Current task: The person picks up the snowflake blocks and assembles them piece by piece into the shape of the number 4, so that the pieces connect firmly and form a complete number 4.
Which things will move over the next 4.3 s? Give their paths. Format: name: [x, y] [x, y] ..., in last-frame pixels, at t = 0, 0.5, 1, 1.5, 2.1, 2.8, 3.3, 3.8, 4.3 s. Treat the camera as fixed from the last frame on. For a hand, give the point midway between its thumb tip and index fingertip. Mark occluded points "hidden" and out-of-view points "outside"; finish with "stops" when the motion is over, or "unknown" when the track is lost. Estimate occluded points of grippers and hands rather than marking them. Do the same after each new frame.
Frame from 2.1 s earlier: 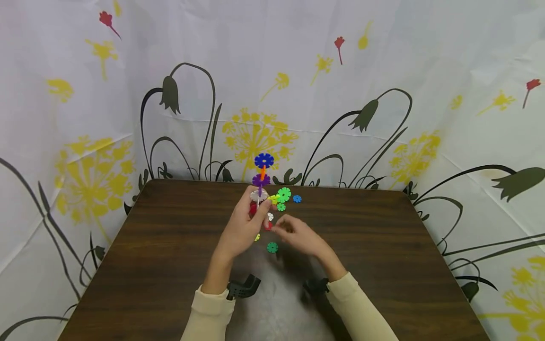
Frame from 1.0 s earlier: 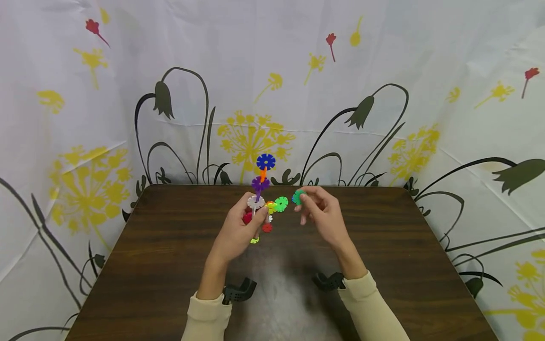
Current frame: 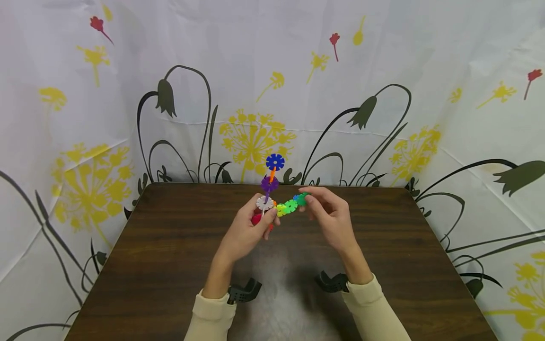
multicolored snowflake block assembly: [267, 196] [267, 197] [247, 191] [246, 192] [245, 193] [255, 195] [261, 197] [266, 203] [264, 205]
dark green snowflake block: [302, 200] [294, 202] [277, 186] [276, 184] [276, 188] [283, 195] [288, 200] [290, 208] [287, 209]
yellow snowflake block: [255, 238] [255, 238] [255, 238] [255, 238] [258, 237] [299, 196] [301, 201] [299, 208] [294, 209]
left hand: [266, 210] [264, 210] [250, 202] [251, 201] [248, 202] [253, 206] [259, 208] [260, 213] [257, 214]
right hand: [293, 195] [284, 199] [262, 214] [246, 236] [249, 238] [290, 198] [292, 199] [291, 206] [286, 207]

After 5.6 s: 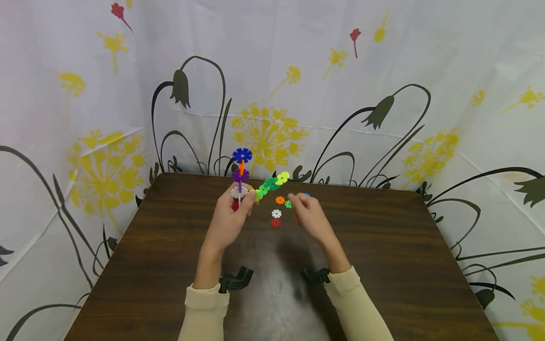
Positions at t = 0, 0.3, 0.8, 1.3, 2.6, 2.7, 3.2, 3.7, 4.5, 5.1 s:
multicolored snowflake block assembly: [244, 186] [238, 183] [256, 184] [259, 185] [277, 193] [276, 194] [274, 196] [275, 194] [264, 194] [262, 194]
dark green snowflake block: [272, 184] [266, 173] [285, 177] [289, 180] [309, 196] [307, 197] [300, 198] [302, 196] [290, 180] [286, 185]
yellow snowflake block: [283, 177] [274, 164] [294, 170] [298, 173] [320, 191] [318, 193] [311, 194] [312, 191] [296, 169] [292, 177]
red snowflake block: [276, 223] [276, 223] [273, 222] [289, 202] [339, 188] [337, 188] [327, 189] [328, 183] [302, 157] [301, 166]
left hand: [246, 196] [244, 188] [260, 192] [263, 194] [280, 205] [279, 205] [274, 205] [277, 203] [272, 188] [269, 189]
right hand: [281, 202] [266, 220] [264, 223] [275, 202] [320, 182] [318, 183] [308, 187] [313, 174] [269, 213] [273, 212]

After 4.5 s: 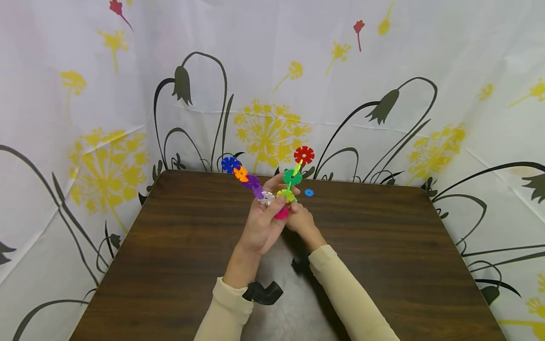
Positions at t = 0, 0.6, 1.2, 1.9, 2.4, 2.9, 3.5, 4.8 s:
multicolored snowflake block assembly: [267, 191] [264, 192] [268, 192] [267, 200] [269, 201] [272, 201] [263, 197] [276, 205]
dark green snowflake block: [292, 177] [289, 183] [295, 189] [296, 194] [295, 195] [297, 197] [284, 190] [299, 203]
yellow snowflake block: [298, 167] [294, 174] [301, 180] [301, 186] [301, 188] [302, 190] [288, 180] [306, 194]
red snowflake block: [304, 155] [301, 164] [308, 171] [309, 179] [309, 179] [308, 181] [293, 170] [315, 185]
white snowflake block: hidden hidden [310, 195] [307, 201] [305, 202] [307, 202] [296, 195] [308, 212]
left hand: [275, 186] [271, 187] [278, 191] [277, 192] [280, 194] [282, 199] [270, 190] [282, 207]
right hand: [272, 210] [276, 209] [303, 197] [300, 202] [296, 203] [294, 201] [302, 190] [287, 208]

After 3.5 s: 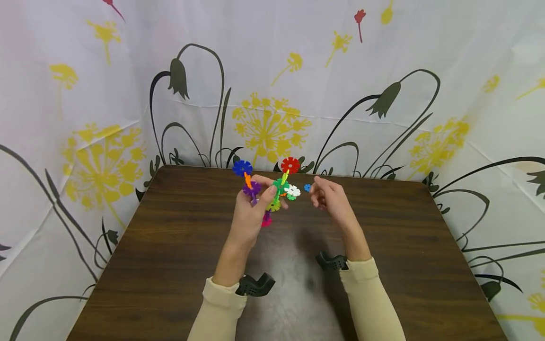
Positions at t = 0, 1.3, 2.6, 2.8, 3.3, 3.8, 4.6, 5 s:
multicolored snowflake block assembly: [260, 193] [274, 202] [279, 211] [276, 210] [276, 210] [246, 200] [201, 194] [218, 195]
dark green snowflake block: [282, 187] [296, 200] [303, 215] [300, 214] [299, 212] [269, 196] [225, 183] [238, 183]
yellow snowflake block: [285, 176] [304, 191] [313, 208] [309, 206] [309, 206] [277, 189] [230, 175] [243, 174]
red snowflake block: [290, 166] [313, 182] [324, 202] [320, 200] [320, 202] [286, 181] [236, 165] [248, 164]
white snowflake block: [293, 191] [306, 208] [310, 227] [306, 227] [305, 227] [278, 206] [236, 191] [250, 190]
light green snowflake block: hidden hidden [295, 202] [292, 201] [291, 202] [259, 188] [211, 180] [224, 180]
left hand: [267, 187] [279, 204] [286, 214] [283, 213] [283, 211] [251, 199] [208, 189] [223, 189]
right hand: [300, 186] [285, 205] [290, 198] [287, 205] [285, 206] [292, 192] [299, 188] [294, 188]

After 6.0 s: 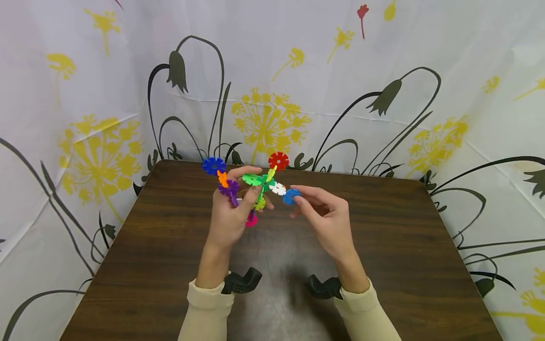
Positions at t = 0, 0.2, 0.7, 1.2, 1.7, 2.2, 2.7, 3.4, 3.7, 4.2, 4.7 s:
multicolored snowflake block assembly: [242, 190] [246, 191] [249, 189] [246, 186] [252, 193] [253, 194] [257, 195] [275, 199] stops
dark green snowflake block: [267, 182] [272, 184] [270, 182] [265, 180] [273, 189] [277, 193] [279, 194] [295, 201] stops
yellow snowflake block: [272, 173] [277, 176] [277, 175] [271, 171] [281, 180] [287, 188] [290, 190] [306, 198] [307, 201] stops
red snowflake block: [278, 162] [284, 164] [285, 166] [278, 162] [288, 170] [296, 181] [301, 184] [315, 198] stops
white snowflake block: [278, 189] [282, 191] [280, 191] [275, 187] [282, 196] [284, 202] [284, 201] [298, 211] [299, 212] [301, 215] [298, 217]
light green snowflake block: [252, 179] [257, 180] [258, 178] [254, 175] [262, 182] [269, 185] [273, 187] [290, 192] [293, 195] stops
light blue snowflake block: [291, 197] [292, 196] [289, 197] [284, 192] [290, 203] [289, 209] [288, 206] [301, 216] [301, 218] [302, 220] [300, 223]
orange snowflake block: [281, 189] [281, 189] [281, 189] hidden hidden hidden hidden [295, 176] [290, 183] [290, 187] [289, 188]
left hand: [250, 179] [255, 179] [256, 176] [245, 177] [254, 190] [259, 196] [263, 196] [278, 201] stops
right hand: [282, 194] [284, 194] [281, 194] [283, 175] [271, 189] [269, 189] unknown

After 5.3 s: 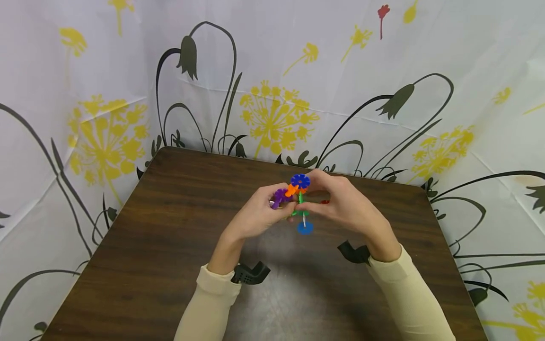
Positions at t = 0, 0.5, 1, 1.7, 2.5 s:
multicolored snowflake block assembly: [286, 201] [286, 197] [286, 198] [300, 206] [296, 197]
red snowflake block: [325, 202] [326, 197] [328, 196] [327, 211] [314, 204]
white snowflake block: [304, 220] [306, 215] [308, 212] [311, 222] [300, 208]
light green snowflake block: [301, 198] [299, 194] [302, 192] [309, 205] [300, 195]
light blue snowflake block: [305, 227] [309, 224] [310, 220] [311, 230] [299, 216]
left hand: [287, 205] [287, 199] [272, 182] [287, 193] [279, 181]
right hand: [287, 200] [287, 187] [305, 199] [307, 208] [303, 199]

